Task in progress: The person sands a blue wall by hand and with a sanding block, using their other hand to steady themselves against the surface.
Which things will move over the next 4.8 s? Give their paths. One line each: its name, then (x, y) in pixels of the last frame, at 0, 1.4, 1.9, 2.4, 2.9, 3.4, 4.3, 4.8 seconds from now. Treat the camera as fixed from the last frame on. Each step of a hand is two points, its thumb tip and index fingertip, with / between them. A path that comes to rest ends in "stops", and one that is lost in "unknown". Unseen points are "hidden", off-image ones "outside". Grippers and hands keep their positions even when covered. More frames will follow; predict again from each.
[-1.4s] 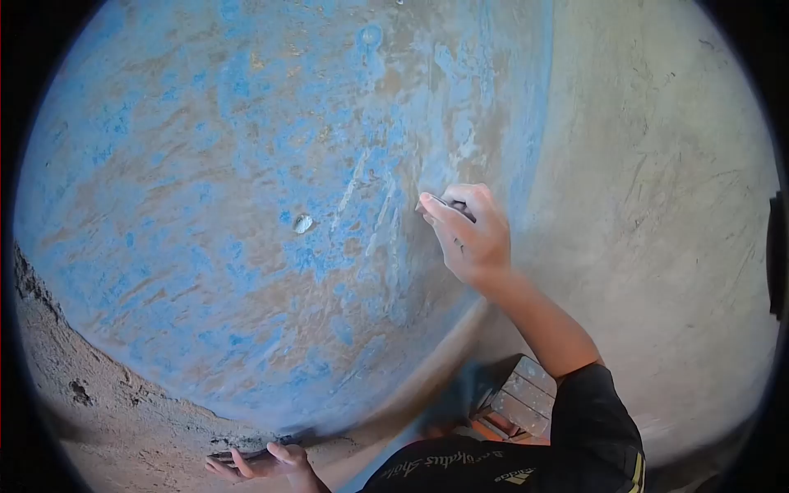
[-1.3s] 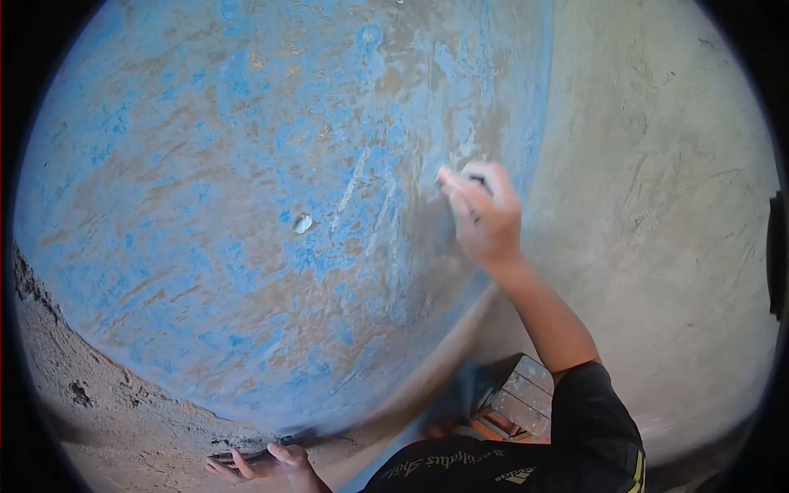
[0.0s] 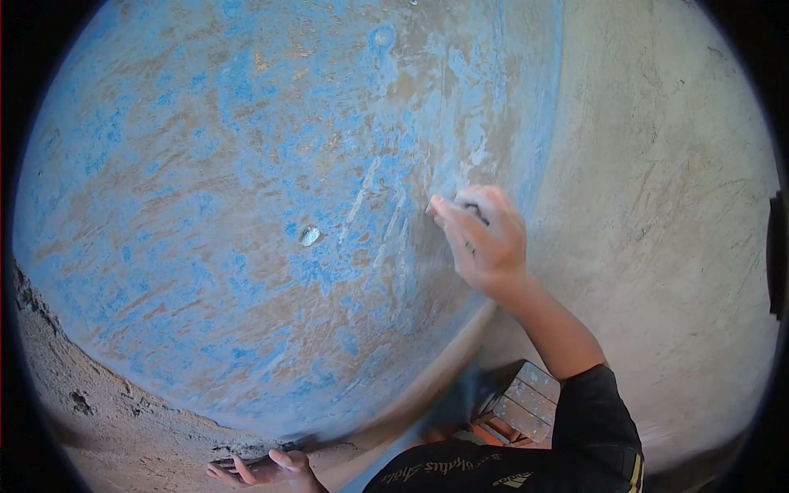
folded reddish-brown sandpaper: (471, 212) (474, 200) (472, 195) (507, 182) (488, 233) (511, 232) (517, 241) (537, 176)
right hand: (443, 212)/(437, 197) (449, 197)/(443, 182) (458, 188)/(446, 175) (483, 176)/(478, 159) (479, 227)/(484, 209) (498, 226)/(503, 211) (501, 243)/(504, 228) (519, 177)/(523, 162)

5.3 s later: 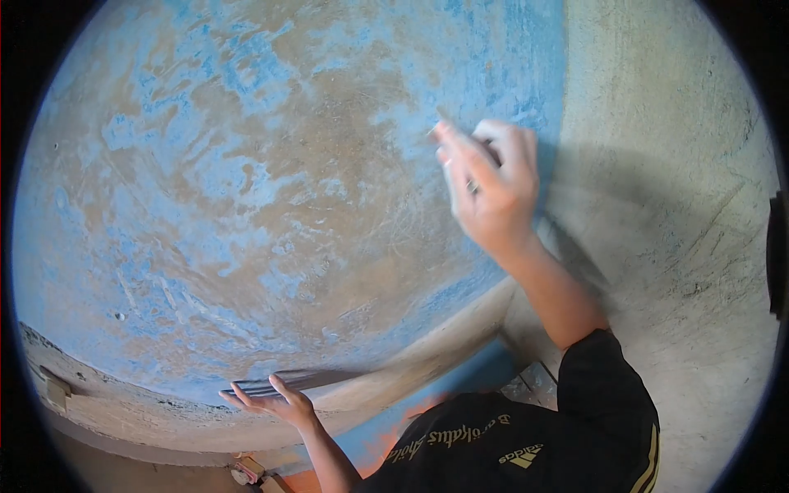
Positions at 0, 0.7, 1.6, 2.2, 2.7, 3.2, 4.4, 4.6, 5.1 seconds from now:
folded reddish-brown sandpaper: (478, 153) (492, 138) (473, 153) (489, 136) (489, 141) (480, 149) (488, 154) (495, 148) (427, 284)
right hand: (450, 147)/(441, 127) (461, 134)/(450, 110) (451, 149)/(438, 127) (456, 138)/(440, 117) (449, 146)/(440, 123) (449, 148)/(437, 125) (454, 152)/(445, 128) (460, 151)/(454, 125) (418, 276)/(428, 253)

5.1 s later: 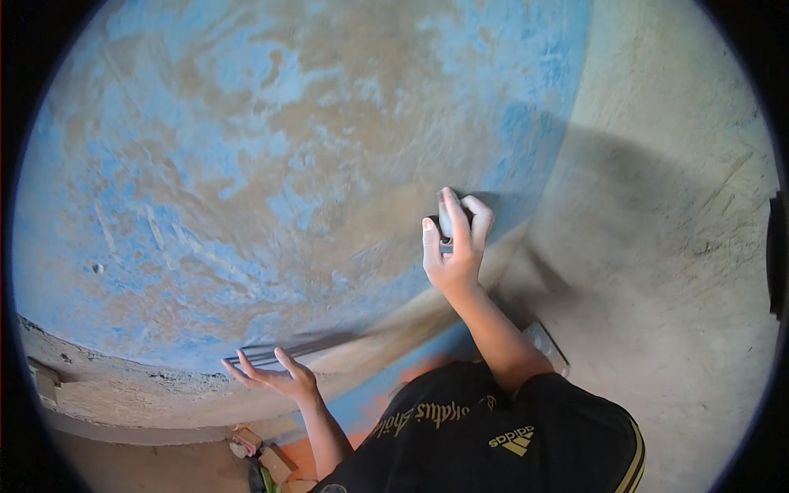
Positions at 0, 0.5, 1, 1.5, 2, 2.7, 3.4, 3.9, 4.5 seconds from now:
folded reddish-brown sandpaper: (449, 221) (412, 262) (377, 280) (354, 293) (374, 277) (433, 238) (479, 209) (478, 226) (389, 271)
left hand: (274, 348)/(234, 350) (205, 381)/(176, 384) (211, 379)/(178, 382) (215, 380)/(182, 381) (213, 377)/(180, 382) (211, 383)/(184, 376) (228, 361)/(196, 362) (232, 360)/(199, 362) (189, 385)/(166, 388)
right hand: (438, 213)/(451, 187) (396, 251)/(398, 235) (368, 273)/(362, 259) (345, 285)/(334, 273) (365, 271)/(357, 259) (422, 232)/(420, 213) (465, 208)/(465, 190) (456, 222)/(460, 203) (367, 269)/(363, 257)

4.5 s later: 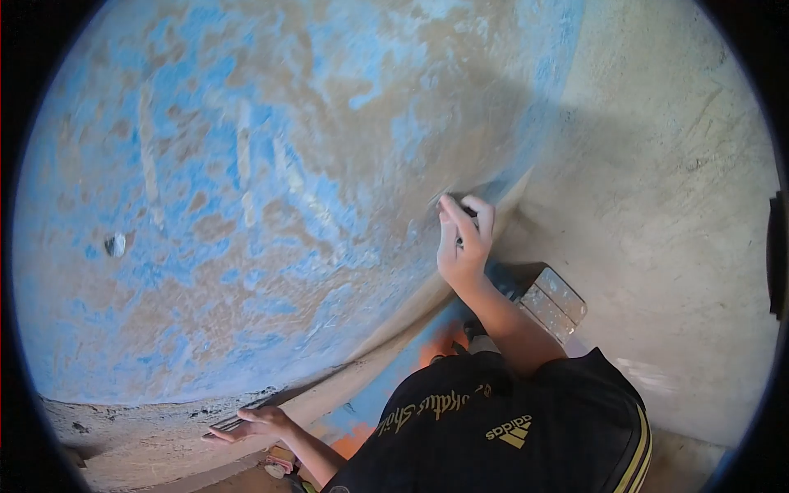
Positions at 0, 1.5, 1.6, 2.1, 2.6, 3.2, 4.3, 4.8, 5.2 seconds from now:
folded reddish-brown sandpaper: (461, 213) (429, 247) (449, 227) (441, 234) (445, 230) (445, 229) (446, 231) (454, 224) (463, 219)
left hand: (236, 413)/(208, 426) (246, 402)/(213, 422) stops
right hand: (433, 218)/(434, 203) (420, 236)/(411, 224) (434, 223)/(430, 207) (433, 227)/(426, 212) (434, 223)/(429, 207) (436, 222)/(432, 205) (438, 223)/(432, 207) (438, 220)/(433, 204) (442, 216)/(440, 199)

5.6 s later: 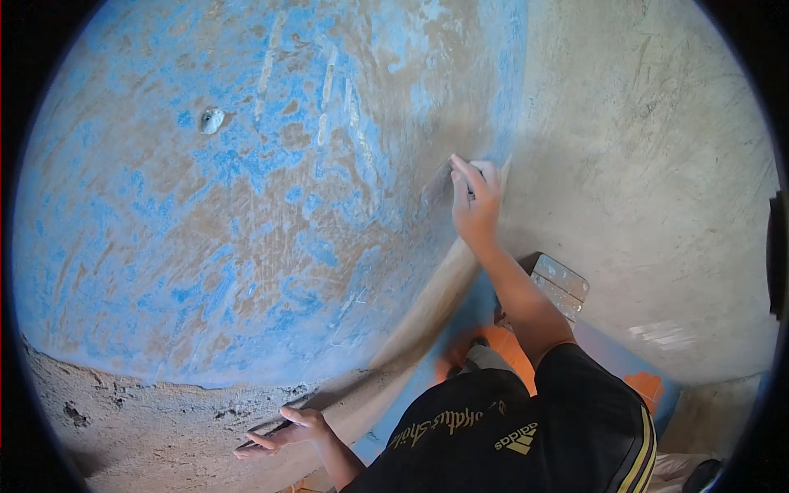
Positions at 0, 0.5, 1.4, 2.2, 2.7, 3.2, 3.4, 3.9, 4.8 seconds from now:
folded reddish-brown sandpaper: (469, 180) (454, 189) (500, 118) (502, 123) (513, 105) (520, 90) (522, 85) (521, 85) (522, 66)
right hand: (450, 186)/(445, 169) (435, 200)/(428, 185) (483, 119)/(483, 106) (492, 122)/(490, 108) (496, 106)/(495, 93) (504, 90)/(504, 78) (503, 91)/(500, 80) (507, 84)/(504, 71) (507, 64)/(502, 52)

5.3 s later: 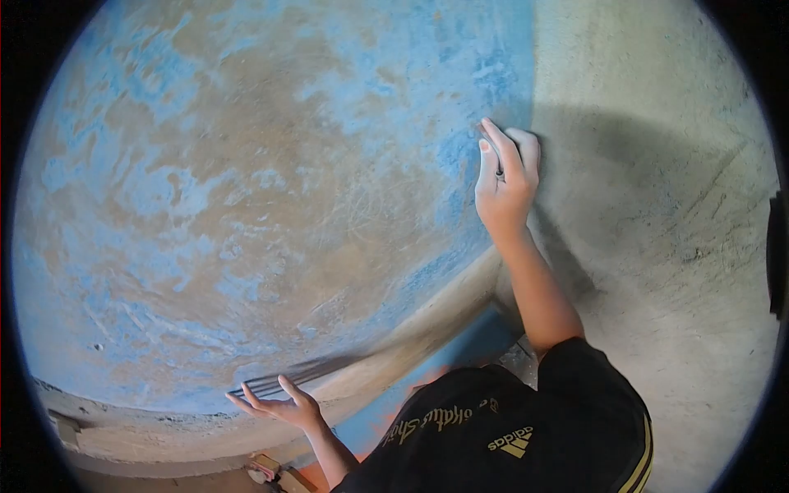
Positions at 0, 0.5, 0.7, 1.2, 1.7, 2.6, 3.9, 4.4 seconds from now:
folded reddish-brown sandpaper: (497, 155) (465, 239) (404, 267) (349, 295) (298, 335) (354, 294) (421, 232) (442, 219)
left hand: (277, 376)/(240, 383) (258, 395)/(225, 402) (234, 404)/(205, 412) (214, 418)/(188, 425) (219, 417)/(191, 424) (218, 420)/(192, 424) (234, 401)/(214, 415) (241, 401)/(219, 415)
right hand: (477, 151)/(475, 129) (459, 232)/(455, 215) (408, 273)/(400, 267) (333, 307)/(349, 287) (301, 328)/(294, 325) (343, 304)/(341, 290) (388, 252)/(422, 201) (405, 238)/(464, 198)

